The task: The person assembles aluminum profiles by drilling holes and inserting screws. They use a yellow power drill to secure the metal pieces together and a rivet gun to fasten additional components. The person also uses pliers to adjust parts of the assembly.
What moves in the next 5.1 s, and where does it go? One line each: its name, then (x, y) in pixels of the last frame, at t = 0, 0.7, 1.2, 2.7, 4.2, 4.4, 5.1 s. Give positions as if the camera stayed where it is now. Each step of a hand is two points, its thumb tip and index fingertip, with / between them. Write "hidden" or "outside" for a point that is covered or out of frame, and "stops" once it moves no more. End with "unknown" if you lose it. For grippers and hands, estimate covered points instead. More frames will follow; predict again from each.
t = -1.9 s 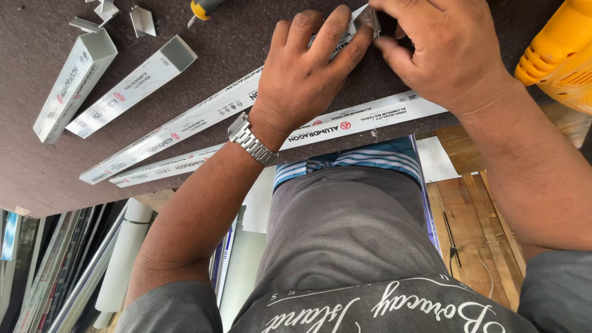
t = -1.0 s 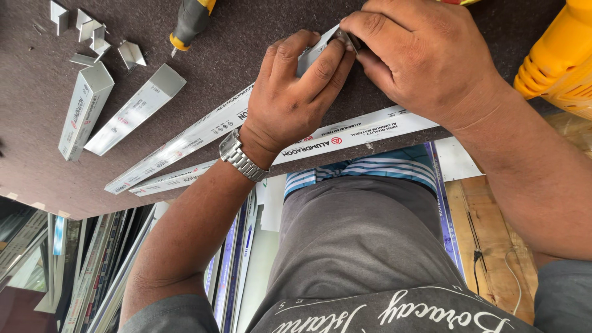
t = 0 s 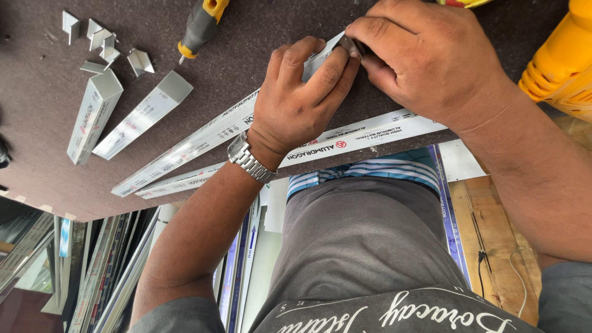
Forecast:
long aluminum square tube: (231, 122) (239, 125) (240, 125) (236, 130) (213, 160) stops
yellow power drill: (562, 69) (562, 69) (562, 69) (562, 69) (470, 166) (465, 170) (434, 157)
left hand: (341, 74)/(357, 52) (346, 73)/(359, 55) (347, 72)/(360, 53) (343, 73)/(355, 48) (361, 86)/(360, 69) (365, 86)/(361, 70) (371, 86)/(364, 63)
right hand: (364, 54)/(360, 33) (365, 55)/(365, 33) (361, 58)/(358, 30) (377, 56)/(372, 27) (467, 245)/(503, 111) (459, 245)/(493, 108) (458, 237)/(474, 98)

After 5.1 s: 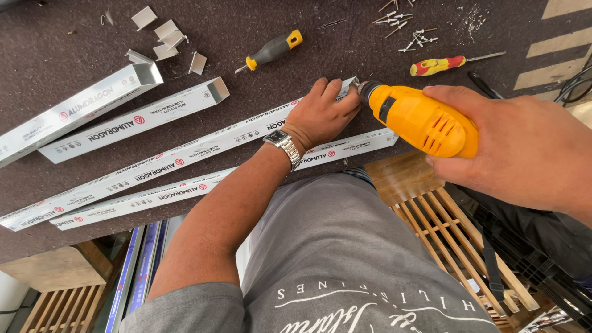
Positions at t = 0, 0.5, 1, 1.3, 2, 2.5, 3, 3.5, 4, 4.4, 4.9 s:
long aluminum square tube: (194, 153) (193, 153) (195, 152) (195, 151) (196, 151) (197, 152) (198, 150) (197, 150) (197, 147) (234, 160) (314, 232)
small aluminum angle bracket: (353, 84) (352, 83) (352, 81) (354, 82) (357, 80) (356, 79) (358, 78) (358, 77) (355, 80) (383, 103) (448, 108)
yellow power drill: (424, 120) (424, 113) (426, 110) (431, 104) (434, 101) (435, 99) (438, 98) (439, 100) (511, 115) (515, 78) (562, 59)
left hand: (355, 110)/(354, 95) (354, 109)/(352, 94) (355, 108)/(352, 93) (357, 107)/(354, 91) (360, 105)/(357, 89) (359, 105)/(358, 90) (360, 105)/(359, 89) (360, 104)/(358, 89) (350, 103)/(355, 94) (361, 123)/(380, 111) (414, 140)/(435, 123)
right hand: (440, 163)/(439, 93) (438, 158)/(438, 83) (439, 154)/(443, 80) (445, 145)/(448, 78) (448, 139)/(451, 77) (449, 136)/(454, 76) (454, 137)/(459, 73) (451, 137)/(456, 75) (506, 167)/(536, 92) (469, 115)/(522, 81) (431, 65)/(436, 52)

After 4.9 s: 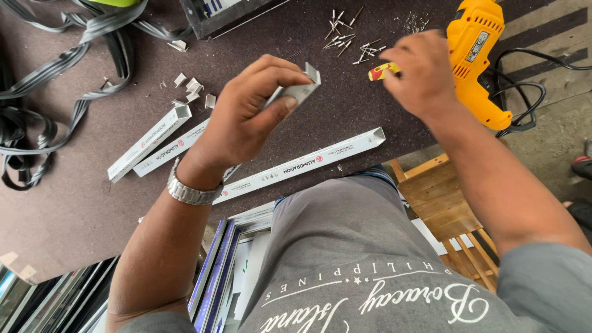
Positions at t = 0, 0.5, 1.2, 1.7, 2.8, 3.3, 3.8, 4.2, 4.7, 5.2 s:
long aluminum square tube: (227, 171) (245, 208) (215, 221) (216, 218) (250, 190) (259, 169) (252, 181) (247, 180) (248, 197) (248, 199)
small aluminum angle bracket: (313, 74) (270, 109) (232, 125) (232, 123) (273, 96) (263, 85) (262, 88) (261, 94) (270, 115) (280, 124)
silver blind rivet: hidden (342, 70) (241, 131) (233, 132) (288, 104) (279, 90) (277, 94) (276, 101) (285, 125) (294, 134)
teal-handled rivet gun: hidden hidden hidden hidden hidden outside outside outside (414, 2) (379, 44)
left hand: (296, 101)/(309, 87) (245, 130)/(262, 113) (217, 147)/(233, 130) (220, 142)/(234, 127) (258, 117)/(271, 103) (251, 107)/(261, 93) (247, 110)/(259, 96) (246, 116)/(257, 101) (255, 135)/(268, 120) (265, 142)/(279, 129)
right hand: (389, 73)/(386, 61) (344, 77)/(345, 72) (240, 132)/(244, 129) (235, 132)/(234, 131) (333, 29)/(334, 5) unknown

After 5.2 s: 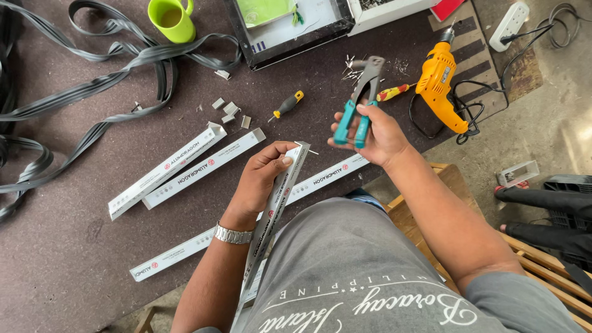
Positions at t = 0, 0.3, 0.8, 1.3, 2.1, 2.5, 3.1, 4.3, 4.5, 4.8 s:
long aluminum square tube: (272, 213) (269, 214) (268, 214) (266, 216) (279, 203) (280, 202) (267, 214) (268, 231) stops
small aluminum angle bracket: (302, 145) (298, 146) (295, 146) (288, 144) (289, 132) (285, 119) (285, 121) (296, 134) (300, 135) (302, 139)
silver blind rivet: (314, 153) (309, 154) (306, 153) (299, 150) (302, 138) (299, 124) (298, 127) (308, 141) stops
teal-handled rivet gun: (363, 100) (361, 105) (347, 101) (341, 92) (341, 55) (356, 52) (360, 133) (357, 159) stops
left hand: (291, 159)/(300, 151) (286, 161)/(296, 154) (282, 160)/(292, 153) (276, 158)/(285, 150) (278, 149)/(284, 139) (275, 138)/(282, 126) (275, 141)/(283, 128) (286, 155)/(297, 143) (288, 156)/(299, 144) (289, 158)/(301, 146)
right hand: (360, 113)/(352, 107) (352, 121)/(352, 114) (343, 142)/(344, 107) (337, 150)/(344, 96) (361, 69)/(342, 50) (354, 65)/(343, 39) (369, 154)/(369, 127) (353, 175)/(354, 167) (347, 175)/(351, 165) (339, 180)/(340, 167)

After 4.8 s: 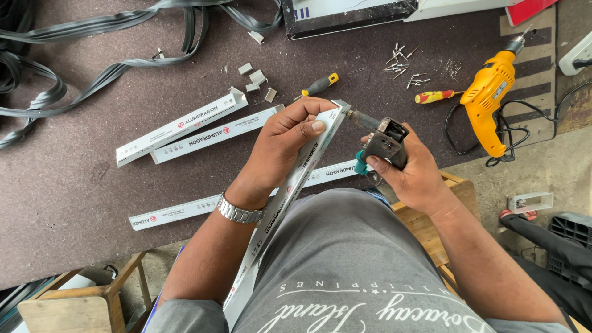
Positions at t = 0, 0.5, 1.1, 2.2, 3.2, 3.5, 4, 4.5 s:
small aluminum angle bracket: (342, 105) (345, 110) (343, 115) (334, 115) (325, 116) stops
teal-handled rivet gun: (383, 145) (390, 144) (387, 148) (377, 146) (370, 145) (367, 149) (370, 150) (373, 149)
left hand: (324, 124)/(338, 114) (325, 128)/(339, 118) (323, 130)/(338, 120) (314, 128)/(328, 120) (306, 131)/(320, 122) stops
right hand: (367, 160)/(370, 147) (362, 162)/(370, 156) (360, 163)/(372, 153) (353, 163)/(364, 152) (353, 163)/(364, 154) (358, 165)/(359, 137) (361, 161)/(367, 148) (358, 163)/(361, 139)

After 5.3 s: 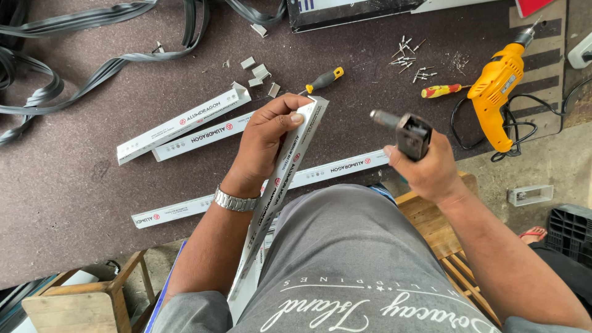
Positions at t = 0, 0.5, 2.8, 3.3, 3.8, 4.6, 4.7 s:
long aluminum square tube: (274, 192) (270, 182) (293, 143) (268, 154) (245, 159) (246, 163) (245, 164)
small aluminum angle bracket: (318, 101) (375, 114) (364, 127) (359, 131) (359, 133) hidden hidden
yellow power drill: (496, 86) (496, 86) hidden (476, 118) (406, 148) (393, 131) (392, 129)
teal-handled rivet gun: (412, 136) (418, 123) (415, 136) stops
left hand: (302, 118)/(316, 110) (363, 130)/(374, 120) (367, 135)/(366, 116) (362, 137)/(363, 119) stops
right hand: (386, 151)/(399, 145) (397, 137)/(407, 107) unknown

